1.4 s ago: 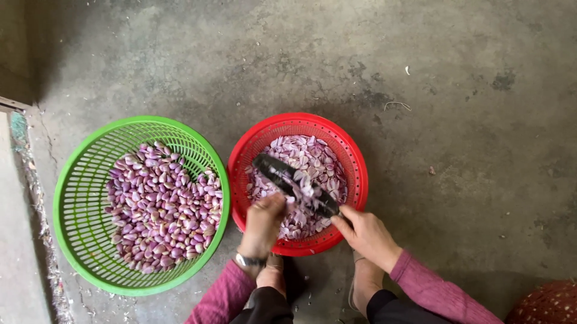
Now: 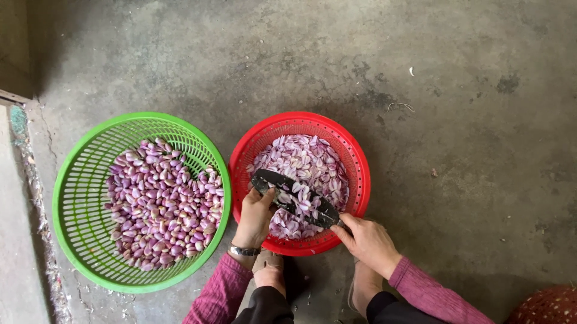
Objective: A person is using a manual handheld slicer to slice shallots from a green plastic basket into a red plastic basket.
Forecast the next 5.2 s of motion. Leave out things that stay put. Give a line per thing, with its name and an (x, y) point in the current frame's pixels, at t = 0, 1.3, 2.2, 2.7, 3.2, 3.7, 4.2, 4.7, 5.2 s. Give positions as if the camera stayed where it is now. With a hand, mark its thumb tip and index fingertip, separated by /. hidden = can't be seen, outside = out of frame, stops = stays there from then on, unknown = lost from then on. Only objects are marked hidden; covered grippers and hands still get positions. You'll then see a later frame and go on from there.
black handheld slicer: (298, 199) (301, 196) (291, 201) (298, 192) (313, 187) (312, 187) (306, 191) (287, 198) (286, 192)
left hand: (272, 188)/(272, 177) (214, 183)/(212, 176) (266, 193)/(268, 187) (273, 188)/(275, 180) (279, 198)/(276, 185) (199, 193)/(209, 189) (203, 191)/(209, 186) (232, 194)/(229, 188) (256, 192)/(264, 184)
right hand: (332, 229)/(341, 226) (335, 229)/(336, 221) (331, 229)/(333, 220) (333, 224)/(341, 220) (343, 224)/(347, 217) (344, 223)/(348, 216) (340, 226)/(343, 217) (327, 229)/(326, 219) (327, 226)/(333, 216)

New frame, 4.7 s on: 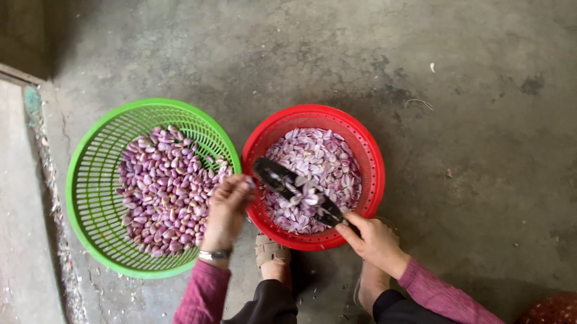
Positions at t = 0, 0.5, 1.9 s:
black handheld slicer: (300, 193) (299, 187) (319, 182)
left hand: (246, 186)/(243, 181) (269, 185)/(278, 178) (214, 180)/(216, 178)
right hand: (340, 226)/(338, 216) (340, 223)/(346, 213) (350, 219)/(352, 216)

